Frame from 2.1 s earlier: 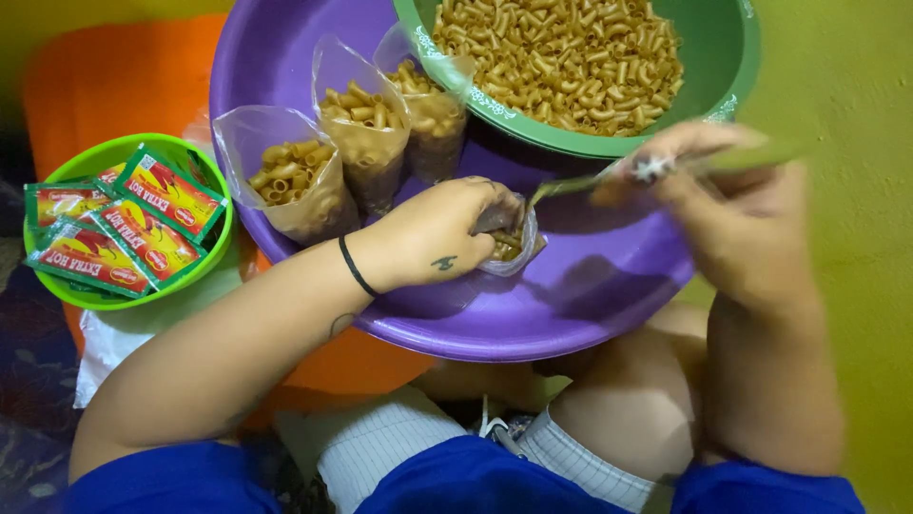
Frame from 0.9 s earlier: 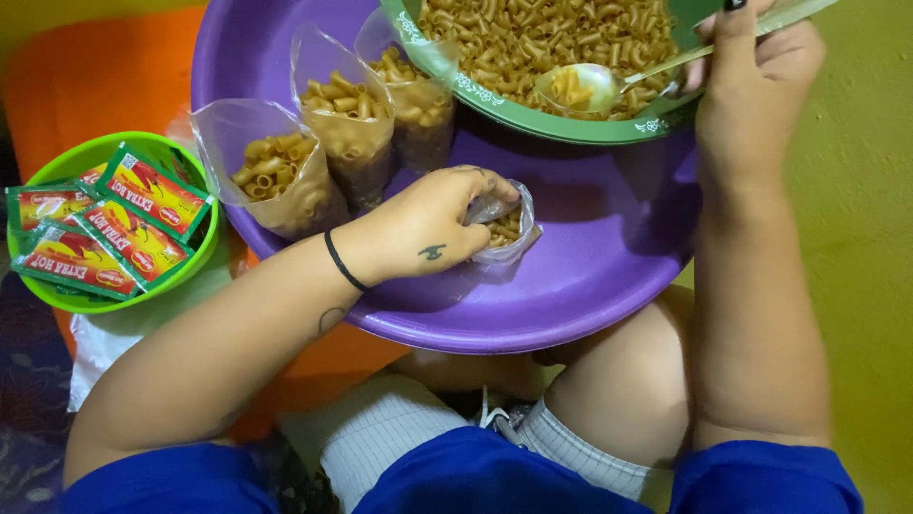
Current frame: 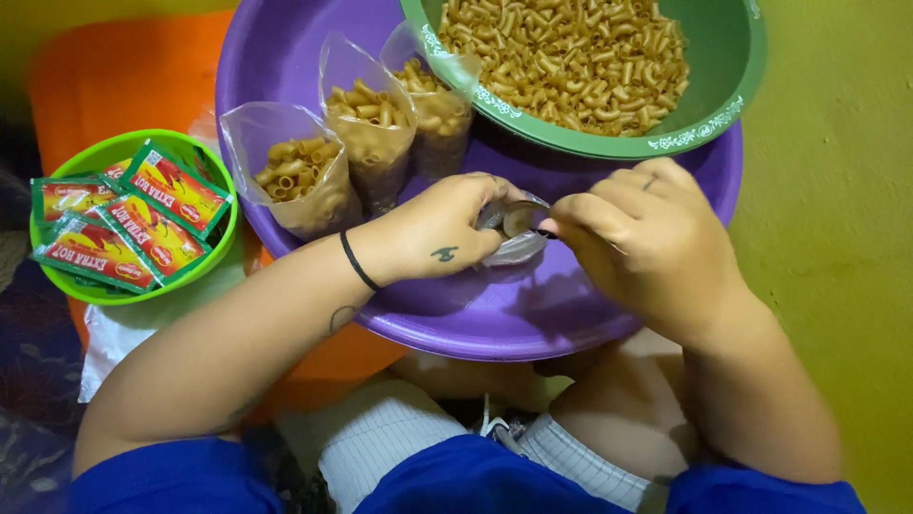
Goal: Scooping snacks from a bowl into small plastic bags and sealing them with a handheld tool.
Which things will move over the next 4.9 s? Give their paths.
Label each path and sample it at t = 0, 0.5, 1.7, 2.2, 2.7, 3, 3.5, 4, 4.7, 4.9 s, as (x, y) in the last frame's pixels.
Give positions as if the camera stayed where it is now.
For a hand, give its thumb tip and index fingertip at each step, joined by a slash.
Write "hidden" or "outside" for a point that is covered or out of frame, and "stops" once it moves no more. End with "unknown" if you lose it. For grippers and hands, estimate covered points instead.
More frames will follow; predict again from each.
metal spoon: (542, 226) (590, 232) (581, 239) (585, 234) (581, 236) (588, 223) (589, 222) (595, 217) stops
small clear plastic bag of macaroni snacks: (515, 236) (519, 234) (502, 253) (497, 254) (496, 257) (496, 259) (503, 254) (506, 251) (509, 245) (509, 244)
left hand: (485, 241)/(522, 222) (489, 230)/(511, 208) (493, 231)/(504, 224) (491, 224)/(491, 202) (490, 233)/(489, 212) (486, 223)/(494, 218) (493, 223)/(490, 213) (485, 230)/(504, 227) (476, 232)/(513, 223) (479, 238)/(512, 224)
right hand: (553, 216)/(562, 214) (578, 238)/(577, 231) (564, 256)/(553, 249) (568, 249)/(561, 241) (567, 257)/(553, 253) (574, 243)/(561, 232) (573, 242)/(560, 234) (576, 233)/(564, 227) stops

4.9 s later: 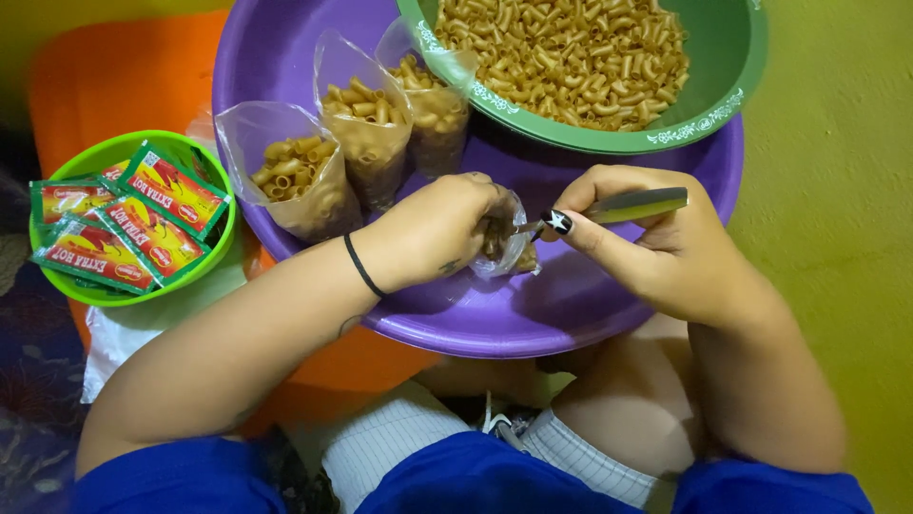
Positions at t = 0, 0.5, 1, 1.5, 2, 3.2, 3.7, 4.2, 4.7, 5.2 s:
metal spoon: (592, 213) (601, 200) (590, 201) (609, 186) (609, 183) (674, 73) (685, 99) (628, 154) (557, 204) (594, 210)
small clear plastic bag of macaroni snacks: (506, 241) (510, 230) (507, 226) (511, 224) (511, 224) (513, 233) (511, 235) (514, 241) (514, 236) (515, 221)
left hand: (476, 235)/(509, 221) (475, 225)/(520, 207) (471, 224)/(515, 199) stops
right hand: (574, 231)/(561, 226) (570, 210)/(566, 215) (567, 217)/(556, 216) (586, 195)/(576, 199) (609, 178)/(603, 178) (720, 13)/(695, 47) (744, 32)/(721, 63) (654, 101)/(648, 124) (568, 165)/(582, 179) (583, 221)/(578, 214)

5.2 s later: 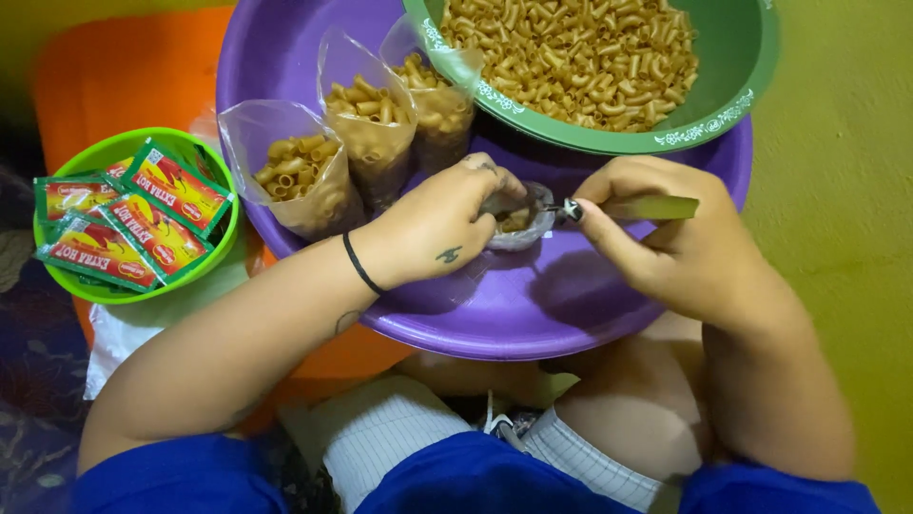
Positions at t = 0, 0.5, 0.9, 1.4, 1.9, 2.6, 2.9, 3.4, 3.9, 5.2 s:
metal spoon: (599, 208) (613, 208) (615, 210) (618, 206) (609, 211) (624, 197) (625, 198) (624, 198) (605, 205) (597, 206)
small clear plastic bag of macaroni snacks: (519, 220) (519, 221) (517, 227) (515, 223) (513, 226) (515, 226) (512, 223) (511, 224) (509, 228) (510, 241)
right hand: (588, 220)/(584, 213) (596, 222)/(593, 217) (596, 222)/(593, 219) (599, 215)/(595, 213) (584, 219)/(576, 224) (602, 202)/(596, 209) (604, 204)/(594, 207) (603, 204)/(593, 212) (587, 213)/(581, 219) (575, 213)/(568, 223)

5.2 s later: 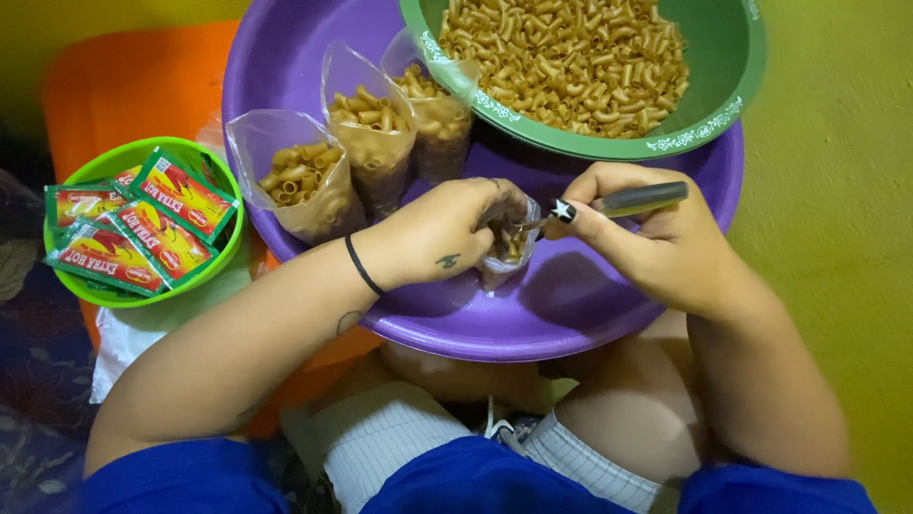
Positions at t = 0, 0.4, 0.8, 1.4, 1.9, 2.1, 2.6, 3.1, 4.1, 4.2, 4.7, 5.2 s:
metal spoon: (592, 210) (605, 197) (601, 202) (602, 205) (612, 194) (615, 197) (615, 200) (686, 122) (661, 83) (666, 81) (633, 156) (742, 185)
small clear plastic bag of macaroni snacks: (508, 244) (510, 242) (506, 237) (503, 235) (499, 236) (512, 235) (517, 224) (510, 235) (510, 238) (510, 238) (510, 244) (513, 231)
left hand: (474, 237)/(520, 217) (472, 243)/(526, 222) (480, 228)/(519, 210) (472, 225)/(505, 226) (474, 222)/(476, 210) (479, 216)/(492, 199) (473, 229)/(511, 216) (480, 239)/(517, 241) (473, 233)/(511, 220) (472, 234)/(509, 220) (483, 233)/(512, 209) (478, 231)/(512, 211)
right hand: (570, 216)/(564, 226) (581, 202)/(579, 210) (573, 211)/(568, 221) (577, 208)/(573, 221) (584, 195)/(582, 207) (592, 202)/(587, 213) (597, 201)/(594, 213) (705, 123)/(702, 105) (717, 30)/(693, 59) (732, 30)/(713, 58) (668, 105)/(668, 105) (760, 158)/(763, 161)

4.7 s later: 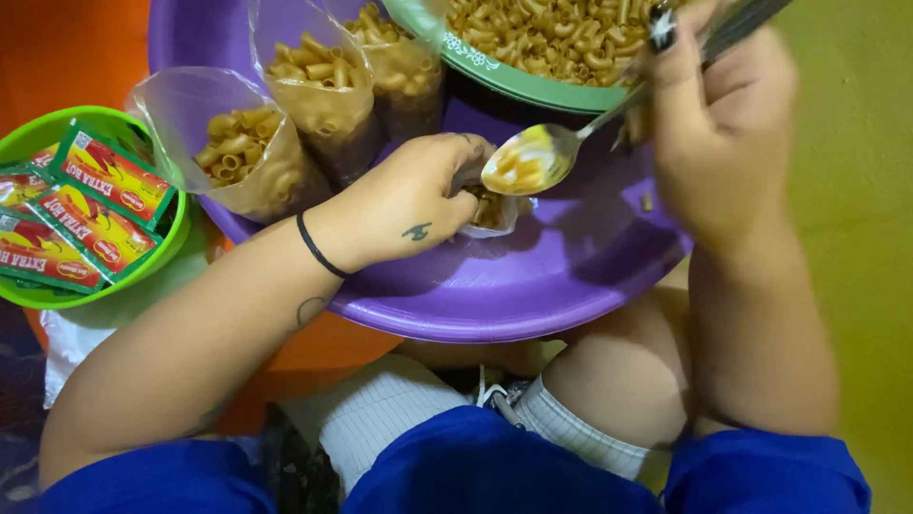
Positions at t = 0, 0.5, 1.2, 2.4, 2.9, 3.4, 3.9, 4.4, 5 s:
metal spoon: (625, 104) (744, 133) (643, 198) (587, 188) (595, 188) (597, 186) (607, 177) (595, 184) (589, 192)
left hand: (461, 201)/(493, 173) (456, 199)/(493, 175) (458, 199)/(497, 169) (451, 201)/(496, 183) (451, 204)/(497, 201) (445, 204)/(496, 188) (450, 200)/(504, 178) (452, 209)/(513, 165) (457, 209)/(499, 179)
right hand: (664, 41)/(664, 41) (765, 102)/(768, 104) (661, 185)/(648, 189) (588, 198)/(583, 193) (585, 196)/(581, 190) (579, 194)/(569, 197) (590, 181)/(583, 188) (579, 194)/(570, 196) (569, 201)/(557, 211)

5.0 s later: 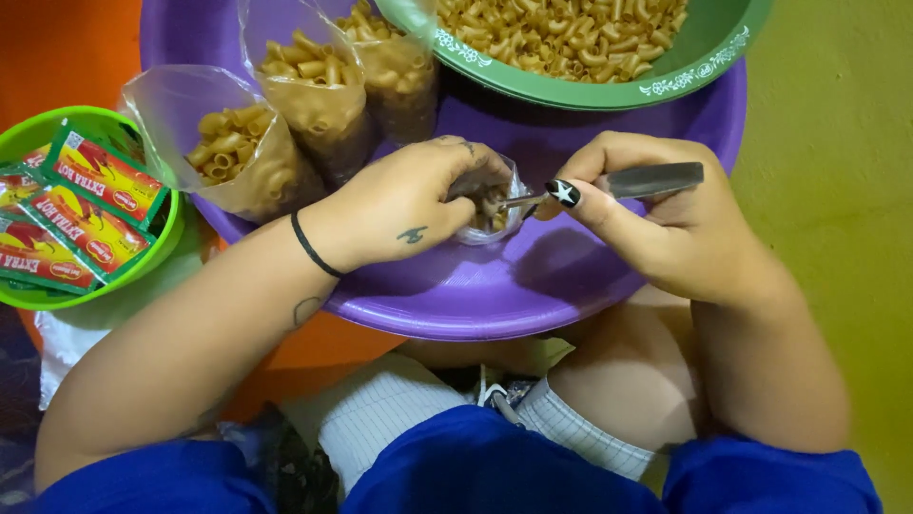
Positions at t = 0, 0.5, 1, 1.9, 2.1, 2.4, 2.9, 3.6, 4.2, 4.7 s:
metal spoon: (588, 188) (598, 188) (595, 184) (601, 171) (605, 172) (593, 182) (596, 177) (594, 179) (649, 28) (648, 34)
left hand: (456, 206)/(498, 177) (461, 205)/(494, 192) (461, 206)/(492, 187) (458, 199)/(486, 179) (449, 194)/(486, 181) (455, 192)/(487, 184) (449, 191)/(486, 178) (442, 197)/(487, 180) (458, 189)/(486, 167) (463, 191)/(480, 170)
right hand: (568, 198)/(556, 208) (578, 194)/(569, 203) (571, 191)/(567, 199) (578, 174)/(573, 183) (580, 175)/(578, 181) (572, 186)/(568, 191) (574, 179)/(567, 193) (568, 184)/(565, 197) outside/(688, 1) outside

